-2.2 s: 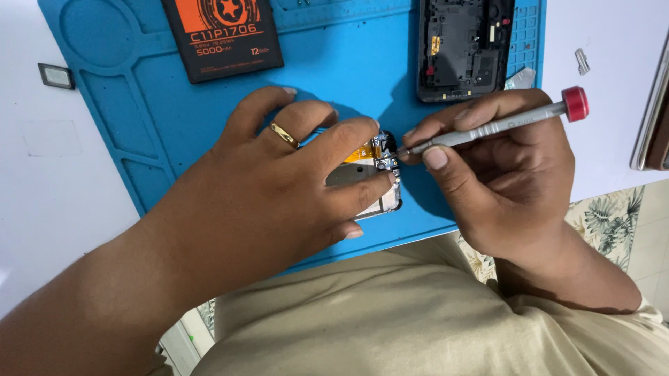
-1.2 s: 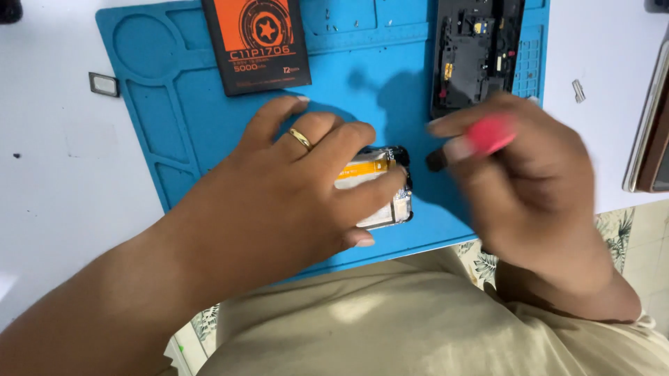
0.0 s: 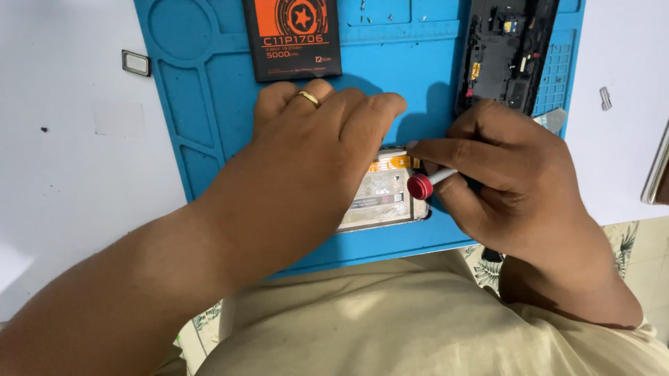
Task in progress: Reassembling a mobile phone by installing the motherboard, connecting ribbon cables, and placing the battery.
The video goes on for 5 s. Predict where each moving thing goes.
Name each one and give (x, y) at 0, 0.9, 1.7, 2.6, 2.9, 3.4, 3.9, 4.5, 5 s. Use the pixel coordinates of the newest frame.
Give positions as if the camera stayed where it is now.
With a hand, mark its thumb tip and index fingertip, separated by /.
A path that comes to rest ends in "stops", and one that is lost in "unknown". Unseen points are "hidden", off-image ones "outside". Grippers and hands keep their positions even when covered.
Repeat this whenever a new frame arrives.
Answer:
silver screwdriver with red cap: (443, 174) (440, 172) (418, 173) (369, 186) (348, 190) (355, 192) stops
opened phone body with orange ribbon cable: (353, 192) (350, 194) (342, 193) (331, 200) (328, 201) (335, 197) stops
left hand: (321, 141)/(390, 112) (314, 164)/(344, 163) (300, 180)/(326, 166) (250, 201)/(260, 178) (250, 202)/(269, 188) (265, 200)/(254, 208) (224, 180)/(233, 218) (222, 168)/(242, 197) (230, 176)/(235, 221)
right hand: (444, 156)/(414, 150) (434, 155)/(409, 148) (433, 166)/(391, 156) (387, 185)/(338, 163) (356, 186)/(314, 170) (368, 181)/(323, 171) (363, 182)/(320, 171) (360, 180)/(318, 169) (357, 181)/(317, 167)

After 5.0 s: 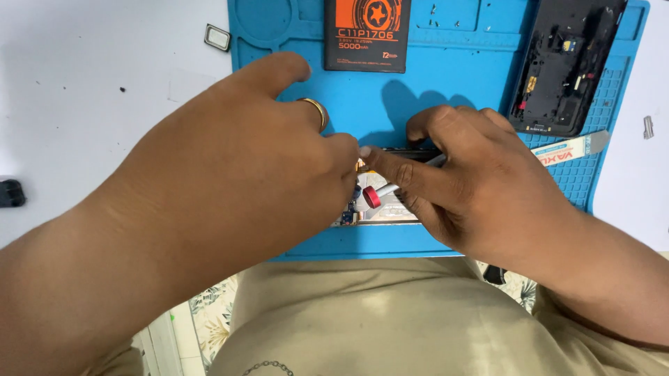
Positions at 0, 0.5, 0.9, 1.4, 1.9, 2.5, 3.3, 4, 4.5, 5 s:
silver screwdriver with red cap: (395, 187) (400, 186) (503, 154) (489, 201) (490, 218) (502, 213) (484, 207) (485, 211) (486, 208) (578, 197)
left hand: (283, 154)/(282, 198) (281, 157)/(337, 155) (306, 186)/(318, 166) (356, 224)/(366, 143) (441, 260)/(455, 162) (480, 255)/(459, 157) (440, 251)/(446, 162) (435, 246)/(446, 162) (448, 245)/(446, 165) (434, 241)/(445, 163)
right hand: (402, 174)/(367, 156) (413, 174)/(371, 156) (513, 134)/(469, 100) (489, 192)/(471, 154) (495, 203)/(474, 173) (489, 202)/(482, 165) (483, 188)/(469, 163) (487, 191)/(469, 162) (494, 186)/(465, 165) (574, 190)/(538, 151)

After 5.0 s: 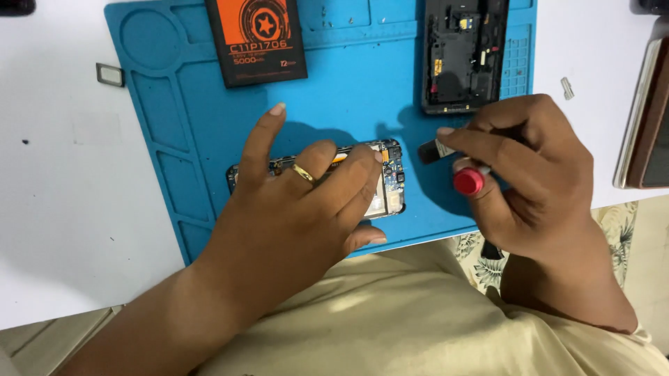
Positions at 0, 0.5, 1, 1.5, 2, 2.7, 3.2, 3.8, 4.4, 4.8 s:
silver screwdriver with red cap: (479, 174) (414, 193) (426, 193) (569, 69) (566, 61) (551, 89) stops
orange and black phone battery: (256, 29) (256, 29) (256, 29) (256, 29) (251, 27) (316, 86) (375, 167) (346, 187) (418, 118) (351, 77)
left hand: (375, 236)/(366, 160) (379, 236)/(370, 158) (362, 257)/(364, 177) (290, 242)/(280, 155) (261, 85)/(206, 18) (279, 78)/(285, 8) (264, 213)/(282, 146) (272, 213)/(272, 155) (261, 243)/(267, 158) (256, 239)/(241, 159)
right hand: (475, 168)/(446, 134) (422, 180)/(394, 151) (434, 177)/(401, 155) (575, 83)/(583, 42) (583, 78)/(579, 47) (509, 128)/(579, 42) (400, 170)/(391, 123) (365, 180)/(347, 151) (466, 86)/(462, 64) (401, 90)/(373, 58)

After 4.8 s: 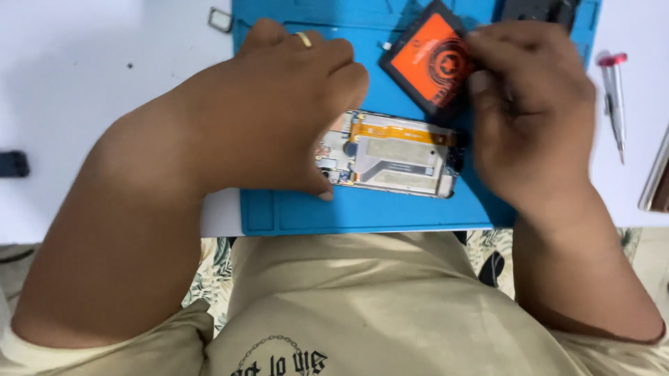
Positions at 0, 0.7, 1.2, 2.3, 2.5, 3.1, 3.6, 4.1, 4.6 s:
orange and black phone battery: (434, 61) (438, 45) (438, 45) (439, 39) (440, 42) (441, 115) (415, 127) (411, 124) (411, 123)
opened phone body with orange ribbon cable: (387, 153) (393, 143) (392, 110) stops
left hand: (314, 198)/(321, 118) (323, 167)/(338, 105) (333, 139)/(341, 70) (324, 123)/(352, 76) (325, 119)/(353, 74) (323, 120)/(342, 68) stops
right hand: (487, 74)/(469, 41) (389, 193)/(399, 111) (391, 154)/(368, 131) (440, 84)/(466, 14) (436, 76)/(458, 5) (468, 97)/(459, 78) (424, 116)/(423, 85) (405, 139)/(408, 108) (385, 155)/(376, 129)

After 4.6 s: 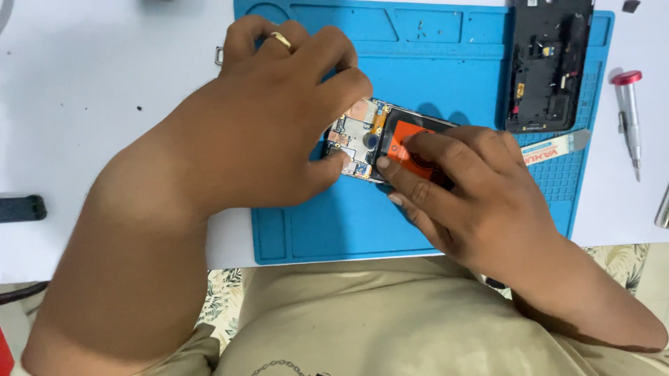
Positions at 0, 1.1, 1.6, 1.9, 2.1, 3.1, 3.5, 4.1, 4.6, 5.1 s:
left hand: (329, 153)/(349, 101) (332, 148)/(344, 96) (325, 147)/(336, 108) (330, 156)/(341, 107) (330, 155)/(341, 110) (358, 157)/(362, 104) (348, 150)/(355, 106) stops
right hand: (395, 187)/(385, 164) (370, 182)/(371, 162) (370, 181)/(368, 157) (381, 190)/(377, 165) (380, 187)/(372, 163) (376, 191)/(371, 164) (375, 192)/(368, 164) (364, 187)/(365, 163) (384, 182)/(369, 167) (379, 178)/(364, 165)

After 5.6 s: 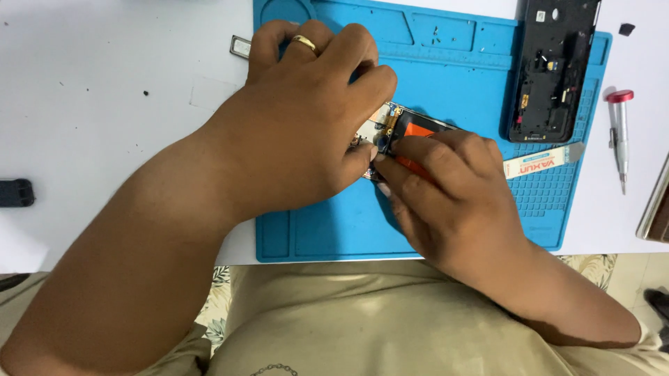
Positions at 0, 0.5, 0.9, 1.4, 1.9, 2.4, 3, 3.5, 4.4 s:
right hand: (386, 180)/(378, 162) (398, 179)/(385, 164) (400, 178)/(388, 163) (397, 179)/(384, 164) (393, 174)/(378, 162) (409, 173)/(395, 157) (392, 175)/(379, 159) (408, 180)/(389, 163) (399, 183)/(383, 159)

